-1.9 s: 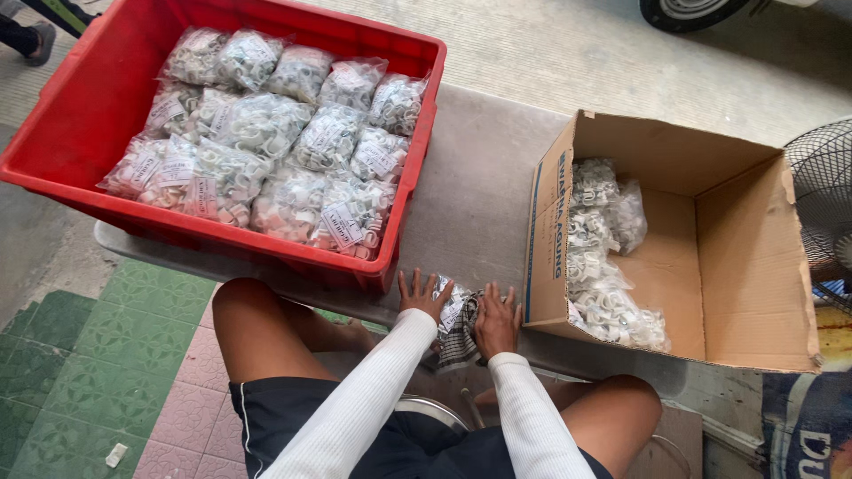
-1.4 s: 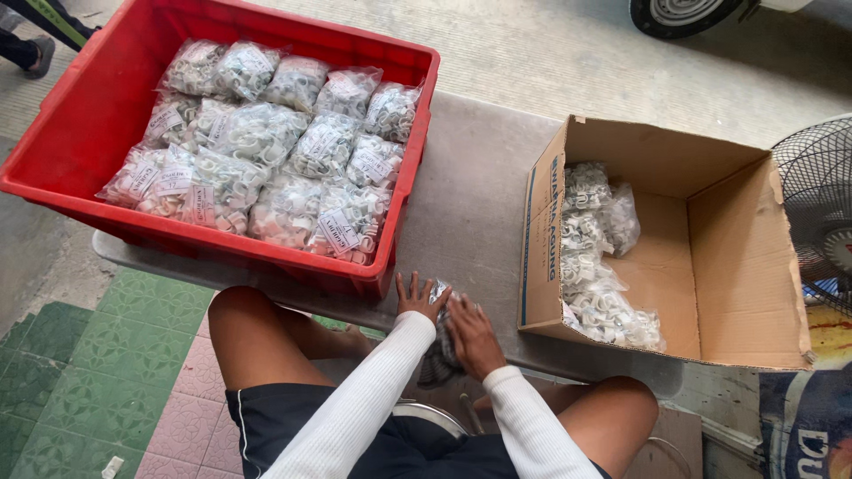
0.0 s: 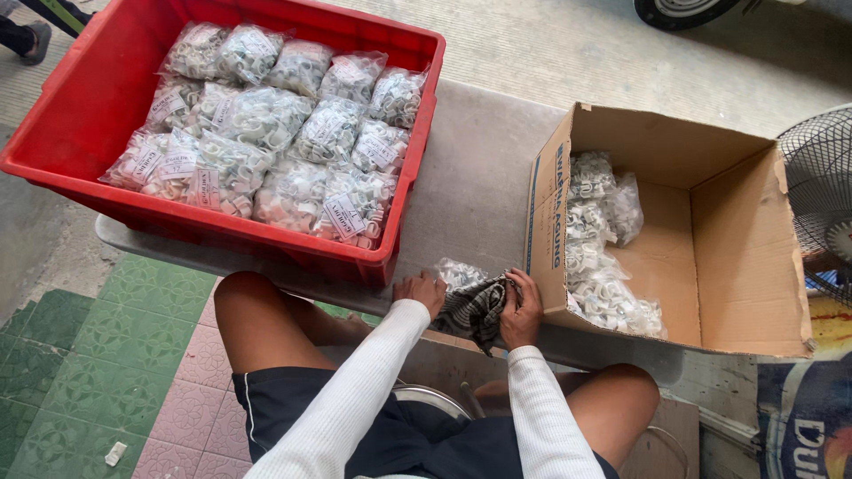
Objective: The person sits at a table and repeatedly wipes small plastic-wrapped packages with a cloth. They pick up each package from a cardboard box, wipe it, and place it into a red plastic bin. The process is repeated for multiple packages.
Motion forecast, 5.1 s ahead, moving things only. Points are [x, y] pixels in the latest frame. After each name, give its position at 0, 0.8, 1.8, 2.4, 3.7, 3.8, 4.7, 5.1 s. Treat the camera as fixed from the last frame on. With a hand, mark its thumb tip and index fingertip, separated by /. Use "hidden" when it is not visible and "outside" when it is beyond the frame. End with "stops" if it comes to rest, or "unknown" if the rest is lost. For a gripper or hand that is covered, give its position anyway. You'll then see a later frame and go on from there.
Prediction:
dark checkered cloth: [475, 311] [459, 318] [460, 315] [454, 327] [459, 311] [457, 309] [457, 300] [456, 319]
left hand: [440, 278]/[427, 285] [437, 296]/[450, 274] [437, 297]/[447, 265] [436, 295]/[441, 265] [443, 309]/[450, 265] [442, 303]/[451, 266] [442, 293]/[455, 271] [440, 302]/[448, 269]
right hand: [510, 283]/[506, 272] [460, 338]/[440, 296] [480, 324]/[470, 276] [465, 349]/[436, 306] [471, 293]/[467, 267] [468, 308]/[459, 271] [469, 281]/[462, 256] [466, 331]/[447, 292]

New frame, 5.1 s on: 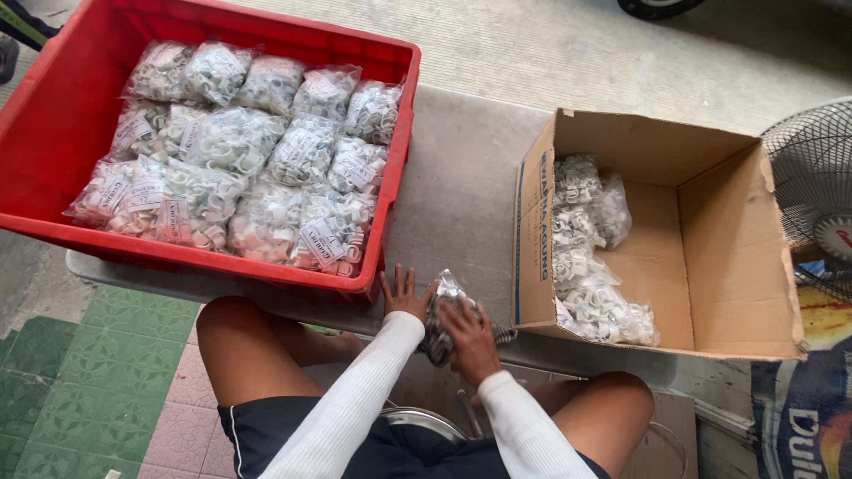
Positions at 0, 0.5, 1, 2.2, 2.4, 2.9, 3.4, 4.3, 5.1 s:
dark checkered cloth: [446, 335] [455, 331] [461, 335] [465, 323] [457, 324] [455, 320] [464, 322] [463, 331] [461, 323]
left hand: [428, 319]/[435, 283] [442, 339]/[431, 282] [451, 337]/[422, 285] [436, 329]/[442, 282] [434, 311]/[441, 285] [439, 331]/[441, 282] [436, 330]/[441, 281] [426, 302]/[439, 284] [421, 334]/[433, 277]
right hand: [457, 347]/[435, 308] [475, 330]/[466, 287] [479, 327]/[476, 287] [455, 350]/[451, 306] [465, 352]/[446, 304] [467, 333]/[463, 287] [462, 336]/[462, 291] [467, 307]/[467, 283] [468, 335]/[450, 292]

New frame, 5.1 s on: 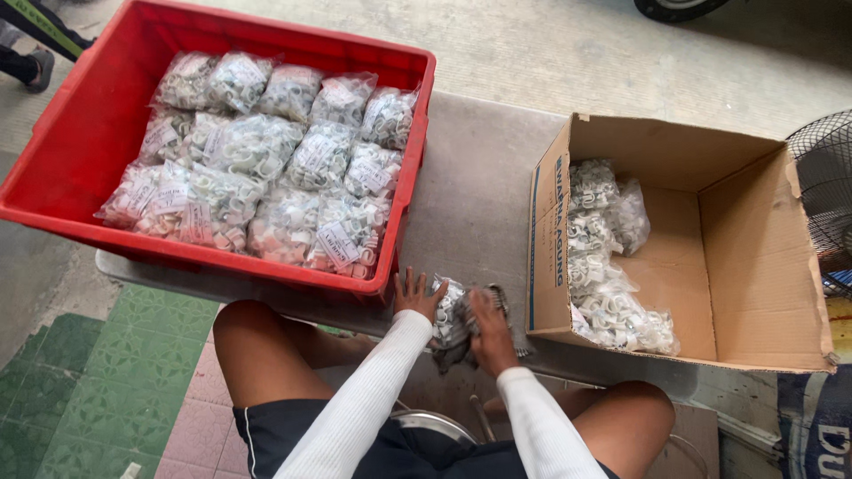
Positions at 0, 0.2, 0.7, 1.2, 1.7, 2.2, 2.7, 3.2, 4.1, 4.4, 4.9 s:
dark checkered cloth: [474, 330] [463, 338] [465, 353] [463, 341] [473, 335] [488, 336] [498, 327] stops
clear bag of white plastic rings: [449, 310] [449, 298] [454, 304] [449, 303] [449, 314] [455, 313] [469, 307] [470, 303] [465, 313] [461, 319] [464, 310]
left hand: [434, 340]/[446, 283] [439, 305]/[446, 285] [429, 308]/[447, 286] [430, 309]/[446, 287] [430, 309]/[447, 286] [435, 304]/[446, 288] [463, 314]/[462, 289] [466, 288]/[455, 285] [471, 299]/[451, 295] [473, 309]/[449, 288] [463, 318]/[438, 260]
right hand: [481, 342]/[463, 298] [468, 366]/[439, 324] [459, 382]/[422, 345] [471, 352]/[450, 309] [477, 329]/[473, 292] [499, 327]/[497, 287] [474, 321]/[471, 290] [472, 309]/[488, 301] [463, 322]/[468, 308] [474, 312]/[478, 302] [465, 332]/[502, 283]

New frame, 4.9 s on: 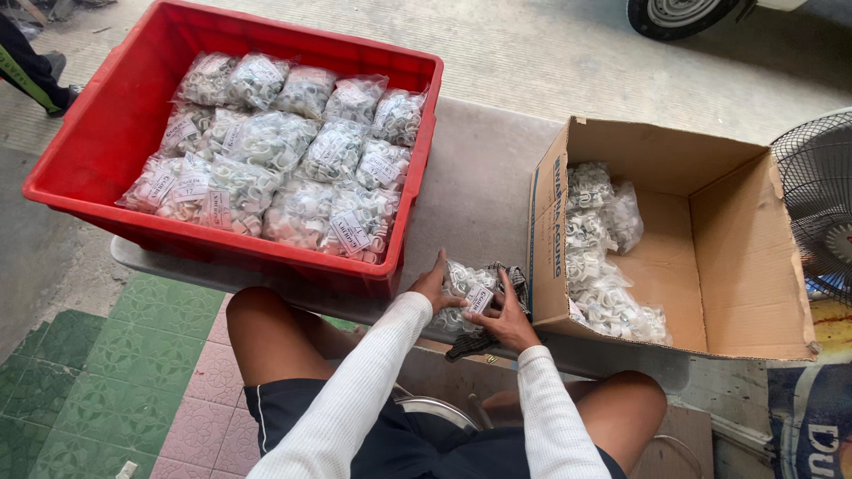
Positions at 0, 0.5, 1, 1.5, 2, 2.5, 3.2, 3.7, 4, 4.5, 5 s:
clear bag of white plastic rings: [466, 297] [473, 296] [497, 193] [346, 116] [203, 109] [196, 124] [191, 124] [178, 128] stops
left hand: [465, 304]/[442, 250] [457, 331]/[465, 263] [479, 246]/[489, 150] [330, 176]/[324, 78] [187, 158]/[176, 63] [158, 134]/[179, 109] [154, 124]/[167, 101] [222, 151]/[229, 154] [267, 156]/[274, 157] [308, 183]/[298, 176] [512, 218]/[514, 195]
right hand: [467, 317]/[502, 272] [464, 339]/[492, 266] [475, 240]/[516, 151] [323, 162]/[359, 71] [183, 138]/[215, 58] [175, 142]/[185, 91] [181, 154]/[198, 116] [234, 181]/[229, 151] [256, 170]/[256, 157] [305, 213]/[301, 194] [515, 223]/[513, 206]

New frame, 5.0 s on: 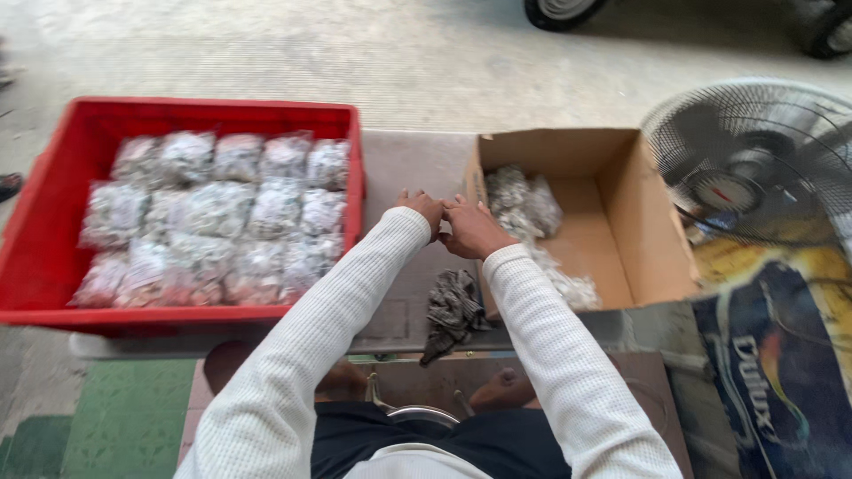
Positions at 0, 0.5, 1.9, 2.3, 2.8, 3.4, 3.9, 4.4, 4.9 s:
clear bag of white rings with pinkish label: [539, 258] [539, 258] [516, 268] [521, 257] [542, 251] [492, 239] [414, 294] [416, 297] [414, 301]
left hand: [441, 231]/[439, 210] [515, 264]/[505, 251] [496, 268]/[494, 257] [497, 268]/[493, 257] [530, 279]/[520, 248] [495, 218]/[480, 212] [414, 278]/[390, 276] [410, 318]/[396, 280] [400, 314]/[403, 303]
right hand: [442, 238]/[438, 223] [516, 265]/[517, 251] [513, 237]/[532, 250] [512, 237]/[536, 249] [535, 233]/[552, 223] [499, 230]/[501, 212] [416, 292]/[422, 281] [424, 307]/[443, 276] [449, 296]/[444, 272]

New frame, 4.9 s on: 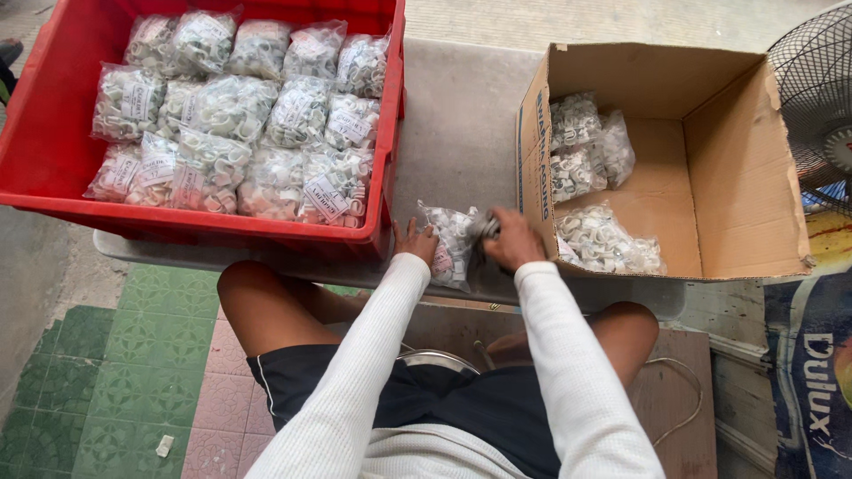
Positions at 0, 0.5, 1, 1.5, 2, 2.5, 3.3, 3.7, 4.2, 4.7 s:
dark checkered cloth: [485, 247] [463, 233] [459, 246] [461, 245] [463, 249] [458, 261] [479, 237] [459, 262] [461, 265] [462, 278]
left hand: [432, 254]/[436, 244] [427, 247]/[439, 222] [423, 241]/[432, 221] [422, 240]/[432, 220] [424, 242]/[432, 222] [425, 250]/[430, 227] [429, 240]/[441, 216] [424, 245]/[433, 224] stops
right hand: [490, 243]/[489, 215] [465, 243]/[462, 225] [441, 252]/[439, 227] [447, 244]/[453, 218] [454, 258]/[456, 222] [455, 287]/[448, 248] [465, 228]/[479, 212] [457, 276]/[454, 233] [462, 278]/[467, 239] [450, 293]/[461, 256]

